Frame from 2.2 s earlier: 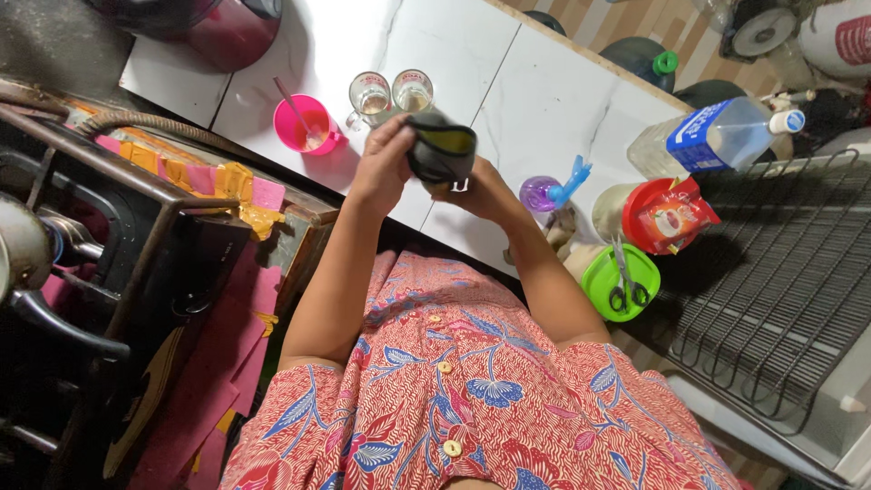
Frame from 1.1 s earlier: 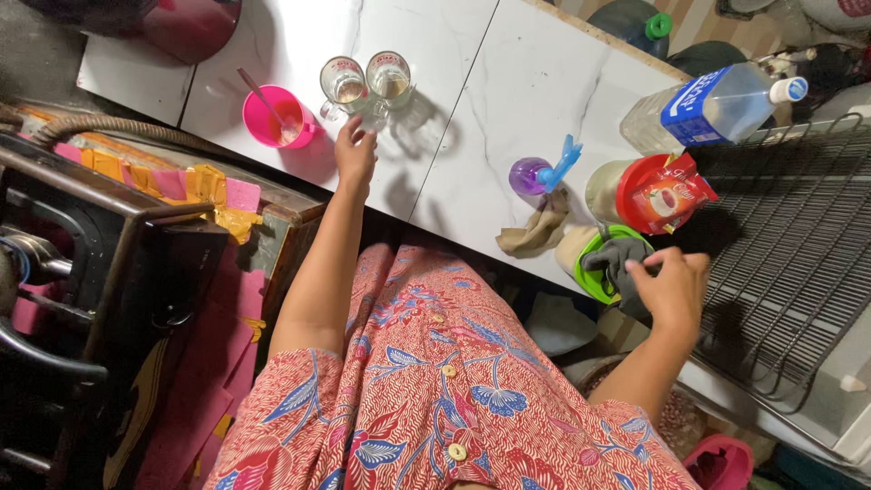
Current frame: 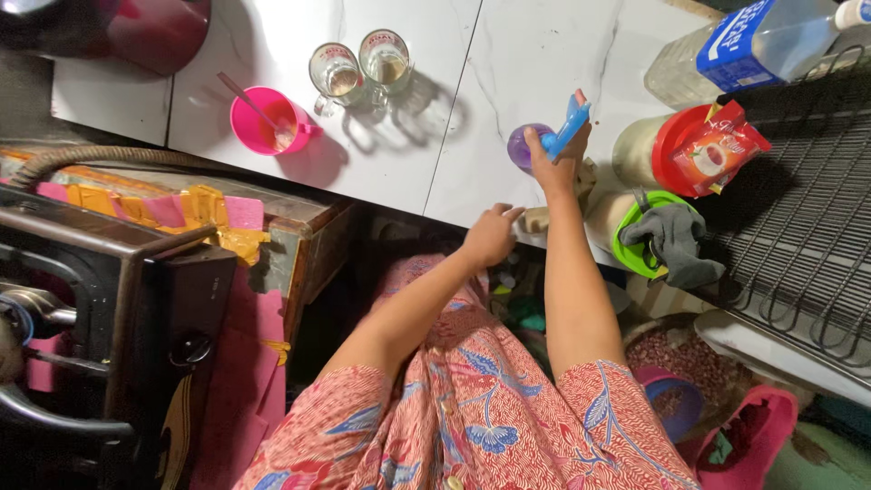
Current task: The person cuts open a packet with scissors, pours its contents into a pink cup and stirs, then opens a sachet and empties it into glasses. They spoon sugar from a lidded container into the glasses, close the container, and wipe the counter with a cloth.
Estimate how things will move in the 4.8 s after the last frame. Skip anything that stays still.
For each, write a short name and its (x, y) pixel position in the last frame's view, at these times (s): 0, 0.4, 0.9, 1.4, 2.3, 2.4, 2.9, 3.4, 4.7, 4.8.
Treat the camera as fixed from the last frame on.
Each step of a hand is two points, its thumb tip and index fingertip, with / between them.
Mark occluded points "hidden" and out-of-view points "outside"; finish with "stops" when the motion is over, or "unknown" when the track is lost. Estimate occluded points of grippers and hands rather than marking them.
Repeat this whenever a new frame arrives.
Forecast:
purple spray bottle with blue trigger: (542, 144) (569, 141) (560, 190) (553, 192) (568, 186) (572, 178) (580, 162) stops
olive-brown wiping cloth: (540, 216) (551, 213) (446, 158) (441, 161) (443, 159) (443, 158) (441, 165) (466, 165) (463, 151) (462, 144)
left hand: (511, 235)/(523, 204) (538, 232)/(546, 223) (429, 160)/(411, 150) (426, 175)/(412, 163) (424, 170)/(416, 164) (424, 172)/(416, 165) (419, 159)/(430, 164) (457, 183)/(453, 173) (440, 174)/(440, 134) (443, 169)/(449, 137)
right hand: (531, 130)/(580, 93) (584, 130)/(614, 99) (553, 180)/(564, 139) (547, 170)/(547, 151) (568, 157)/(571, 145) (574, 155)/(581, 143) (557, 166)/(616, 160) (488, 162)/(487, 158) (475, 149)/(462, 125) (480, 155)/(473, 125)

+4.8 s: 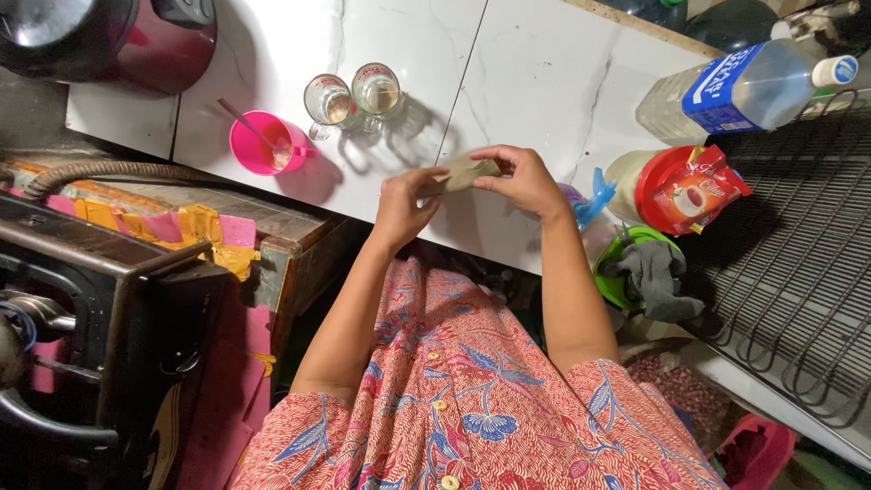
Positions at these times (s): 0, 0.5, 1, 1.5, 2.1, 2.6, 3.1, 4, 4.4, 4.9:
olive-brown wiping cloth: (461, 174) (472, 199) (477, 191) (471, 198) (480, 185) (491, 188) (494, 186) (502, 124) (454, 125) (494, 62)
clear glass mug with red print: (376, 91) (376, 91) (376, 91) (376, 91) (376, 91) (376, 91) (376, 91) (362, 48) (356, 34) (358, 34)
left hand: (440, 196)/(447, 168) (465, 197)/(461, 190) (441, 221)/(441, 213) (440, 206)/(426, 190) (466, 205)/(444, 187) (415, 191)/(396, 170) (391, 138)/(351, 112) (367, 79)/(378, 84) (364, 65)/(372, 67) (368, 67)/(378, 73)
right hand: (475, 186)/(470, 158) (490, 207)/(489, 193) (506, 230)/(504, 220) (500, 201)/(509, 172) (504, 191)/(516, 178) (480, 214)/(493, 189) (479, 214)/(489, 185) (486, 157)/(494, 125) (454, 157)/(441, 129) (479, 85)/(484, 54)

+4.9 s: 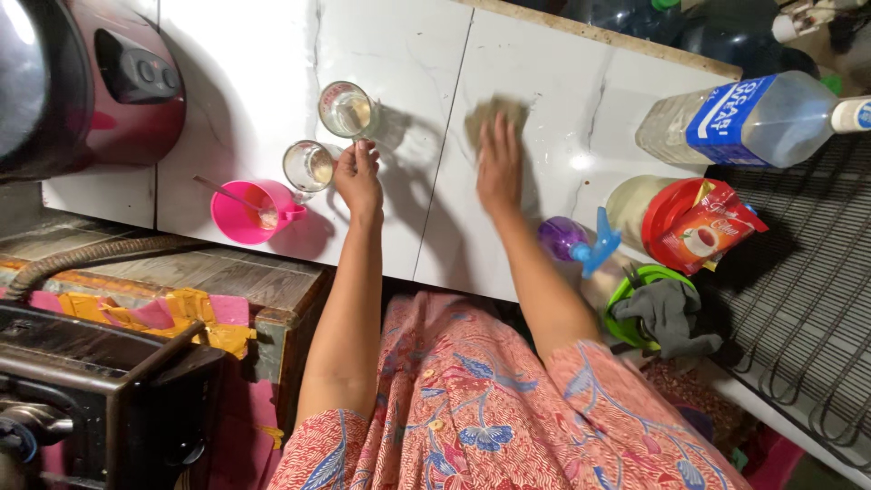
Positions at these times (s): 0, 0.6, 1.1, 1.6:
olive-brown wiping cloth: (495, 124) (520, 50) (537, 111) (527, 120)
left hand: (361, 143)/(371, 145) (361, 151)/(346, 142) (509, 277)/(513, 262) (572, 276)/(578, 249)
right hand: (481, 148)/(484, 117) (516, 87)/(510, 49) (536, 139)/(528, 107) (535, 148)/(516, 117)

